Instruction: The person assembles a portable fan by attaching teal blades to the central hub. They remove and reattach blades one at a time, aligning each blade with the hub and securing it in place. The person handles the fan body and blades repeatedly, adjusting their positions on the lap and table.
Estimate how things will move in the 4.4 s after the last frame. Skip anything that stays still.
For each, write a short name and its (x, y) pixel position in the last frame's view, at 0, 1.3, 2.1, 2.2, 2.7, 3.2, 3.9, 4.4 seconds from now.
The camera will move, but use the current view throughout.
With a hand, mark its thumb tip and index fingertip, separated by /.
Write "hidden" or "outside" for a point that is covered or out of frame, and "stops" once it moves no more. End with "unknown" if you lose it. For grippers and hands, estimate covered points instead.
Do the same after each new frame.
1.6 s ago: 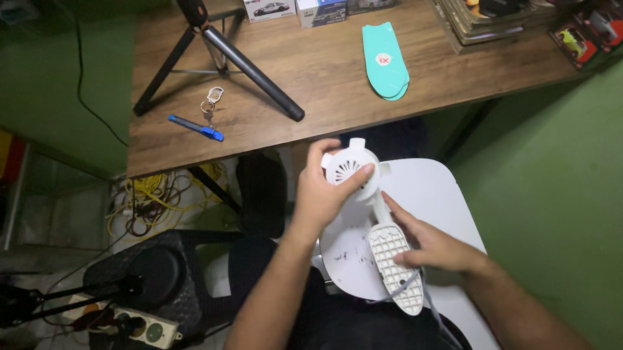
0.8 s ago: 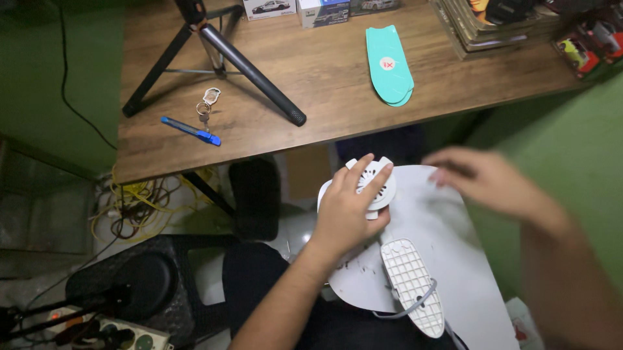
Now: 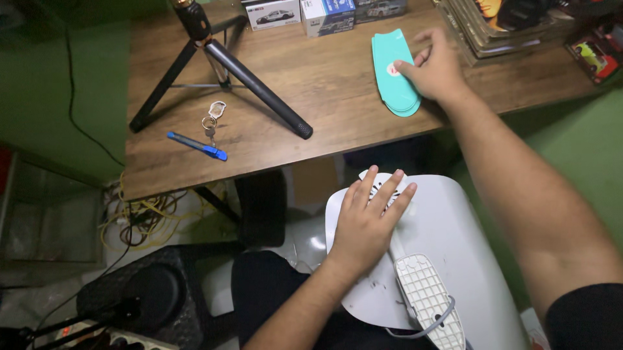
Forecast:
teal blade with XI sticker: (394, 70) (460, 214) (452, 217) (452, 217) (463, 212) (447, 223) (445, 228) (456, 226)
left hand: (391, 211)/(413, 184) (380, 224)/(405, 191) (381, 221)/(397, 190) (380, 221)/(397, 190) (381, 221)/(396, 190) (382, 222)/(394, 187) (379, 220)/(396, 189) (380, 220)/(398, 190)
right hand: (398, 67)/(420, 42) (448, 207)/(453, 195) (449, 217)/(449, 216) (446, 217)/(449, 215) (460, 204)/(461, 196) (440, 212)/(438, 202) (433, 216)/(429, 205) (437, 213)/(431, 204)

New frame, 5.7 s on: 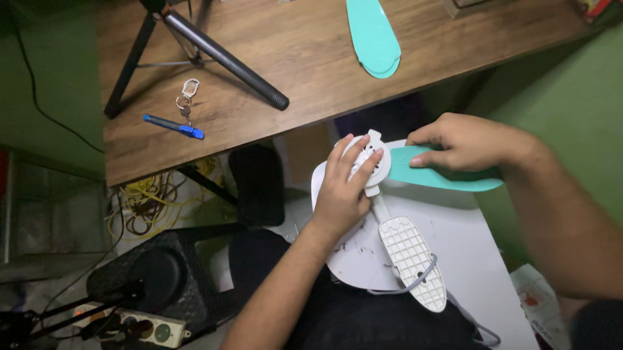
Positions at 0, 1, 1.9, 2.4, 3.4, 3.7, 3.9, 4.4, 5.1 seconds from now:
teal blade with XI sticker: (443, 169) (442, 172) (431, 201) (431, 207) (431, 211) (426, 209) (427, 213) (426, 228) (427, 239)
plain teal fan blade: (373, 33) (371, 23) (406, 44) (405, 101) (456, 90) (438, 103) (433, 126) (437, 144) (441, 149)
left hand: (368, 185)/(382, 150) (373, 180)/(375, 150) (364, 176)/(367, 152) (371, 182)/(380, 160) (370, 181)/(380, 164) (363, 180)/(371, 165) (368, 183)/(375, 167) (381, 188)/(387, 174) (383, 196)/(396, 183)
right hand: (408, 167)/(405, 157) (376, 40)/(404, 16) (411, 65)/(401, 43) (403, 108)/(406, 100) (460, 80)/(425, 100) (432, 98)/(417, 109) (430, 120)/(434, 119) (434, 144)/(438, 138) (432, 148)/(441, 140)

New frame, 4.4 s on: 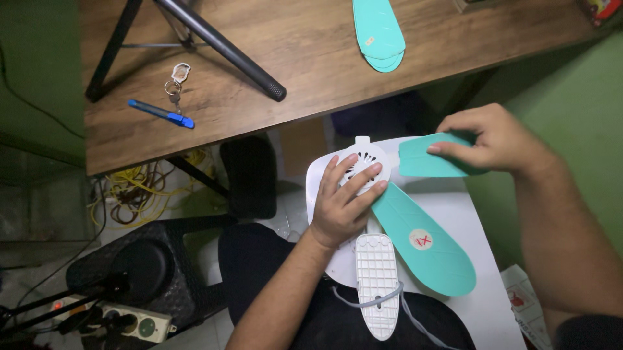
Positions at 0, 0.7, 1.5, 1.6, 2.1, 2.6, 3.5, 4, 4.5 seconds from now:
white clip fan body: (370, 210) (374, 214) (374, 207) (374, 204) (369, 205) (354, 185) stops
teal blade with XI sticker: (423, 239) (423, 250) (417, 249) (414, 249) (389, 259) (346, 279) (317, 244) stops
plain teal fan blade: (440, 156) (441, 162) (450, 167) (454, 171) (444, 195) (434, 219) (428, 233) stops
teal blade with small sticker: (379, 26) (379, 26) (379, 26) (379, 26) (379, 26) (379, 26) (378, 19) (399, 12) (448, 41)
left hand: (378, 195)/(385, 182) (380, 203)/(394, 191) (376, 198)/(400, 185) (365, 200)/(402, 186) (400, 220)/(402, 171) (386, 215)/(397, 174) (377, 206)/(403, 179) stops
right hand: (435, 152)/(438, 146) (432, 157)/(441, 148) (442, 158)/(448, 153) (446, 160)/(450, 159) (443, 179)/(445, 179) (424, 198)/(429, 201) (377, 34)/(403, 8) (400, 25)/outside (446, 49)/(428, 82)

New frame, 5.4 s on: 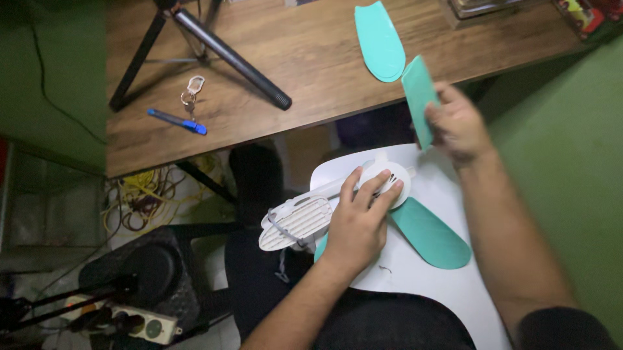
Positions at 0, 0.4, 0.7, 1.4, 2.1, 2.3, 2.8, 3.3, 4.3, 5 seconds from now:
teal blade with XI sticker: (321, 247) (321, 248) (321, 247) (320, 244) (319, 241) (317, 241) (322, 226) (314, 222) (319, 236) (320, 235)
plain teal fan blade: (431, 233) (427, 230) (427, 229) (427, 230) (425, 235) (424, 235) (410, 250) (392, 266) (404, 274) (403, 273)
teal blade with small sticker: (422, 101) (446, 158) (453, 170) (449, 168) (442, 164) (442, 165) (449, 182) (449, 207) (455, 211) (459, 213)
plain teal fan blade: (380, 41) (380, 41) (380, 41) (380, 41) (380, 41) (380, 41) (380, 41) (380, 41) (392, 33) (416, 125)
left hand: (380, 213)/(400, 186) (379, 212)/(399, 185) (378, 210)/(399, 183) (379, 211)/(399, 184) (378, 206)/(401, 184) (379, 207)/(401, 184) (410, 209)/(396, 180) (408, 207)/(394, 173) (415, 219)/(397, 184) (410, 224)/(398, 189)
right hand: (427, 106)/(423, 97) (459, 156)/(462, 142) (463, 168)/(464, 156) (457, 168)/(454, 154) (446, 160)/(439, 144) (449, 160)/(442, 144) (455, 180)/(450, 178) (450, 159)/(439, 144) (406, 41)/(414, 25) (412, 127)/(416, 115)

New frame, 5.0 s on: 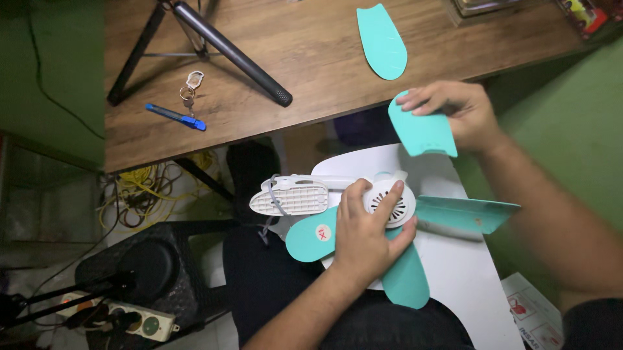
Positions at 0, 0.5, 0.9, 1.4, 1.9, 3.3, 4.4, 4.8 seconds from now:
teal blade with XI sticker: (321, 233) (322, 233) (321, 233) (321, 232) (320, 230) (320, 223) (300, 208) (307, 198)
plain teal fan blade: (405, 272) (405, 273) (403, 273) (403, 272) (400, 269) (393, 274) (351, 296) (353, 290)
teal blade with small sticker: (464, 214) (465, 216) (464, 216) (466, 215) (463, 214) (467, 228) (443, 264) (448, 269)
plain teal fan blade: (422, 124) (420, 105) (447, 126) (444, 148) (446, 147) (426, 152) (429, 179) (438, 195)
left hand: (412, 224)/(401, 188) (411, 225)/(401, 189) (411, 225)/(401, 188) (409, 223)/(383, 192) (408, 221)/(383, 189) (410, 224)/(390, 192) (395, 237)/(359, 201) (309, 215)/(291, 211)
right hand: (416, 126)/(421, 114) (419, 126)/(413, 111) (449, 111)/(431, 143) (448, 147)/(446, 135) (450, 151)/(456, 127) (427, 150)/(422, 136) (433, 169)/(427, 152) (440, 186)/(437, 172)

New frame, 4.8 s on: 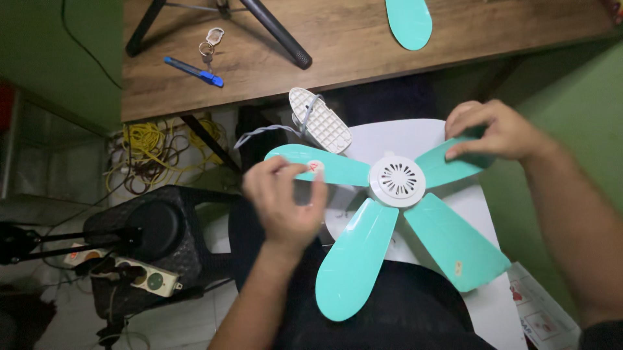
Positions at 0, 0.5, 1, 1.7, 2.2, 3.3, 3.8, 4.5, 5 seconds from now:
white clip fan body: (370, 165) (366, 173) (367, 186) (393, 201) (399, 200) (379, 170) (373, 166) (370, 165) (368, 160)
teal blade with XI sticker: (316, 167) (312, 168) (314, 165) (334, 224) (344, 199) (348, 114) (339, 115) (334, 118) (331, 116)
plain teal fan blade: (355, 259) (362, 271) (345, 277) (426, 300) (428, 299) (315, 213) (312, 210) (313, 215) (311, 210)
teal blade with small sticker: (453, 243) (451, 248) (444, 275) (489, 276) (501, 286) (420, 227) (415, 221) stops
plain teal fan blade: (452, 161) (430, 176) (439, 174) (457, 171) (471, 172) (491, 158) (472, 161) stops
plain teal fan blade: (409, 18) (409, 18) (409, 18) (409, 18) (409, 18) (409, 18) (409, 18) (412, 31) (463, 106)
left hand: (319, 177)/(303, 170) (305, 164)/(274, 145) (309, 164)/(285, 132) (351, 194)/(369, 164) (373, 171)/(373, 163) (396, 199)/(415, 159) (391, 191)/(422, 155) (411, 194)/(418, 157) (406, 194)/(414, 157)
right hand: (451, 161)/(450, 147) (430, 176)/(421, 161) (399, 240)/(363, 180) (431, 254)/(393, 213) (433, 246)/(405, 200) (404, 194)/(405, 139) (435, 54)/(437, 34) (429, 34)/(433, 7) (470, 98)/(469, 84)

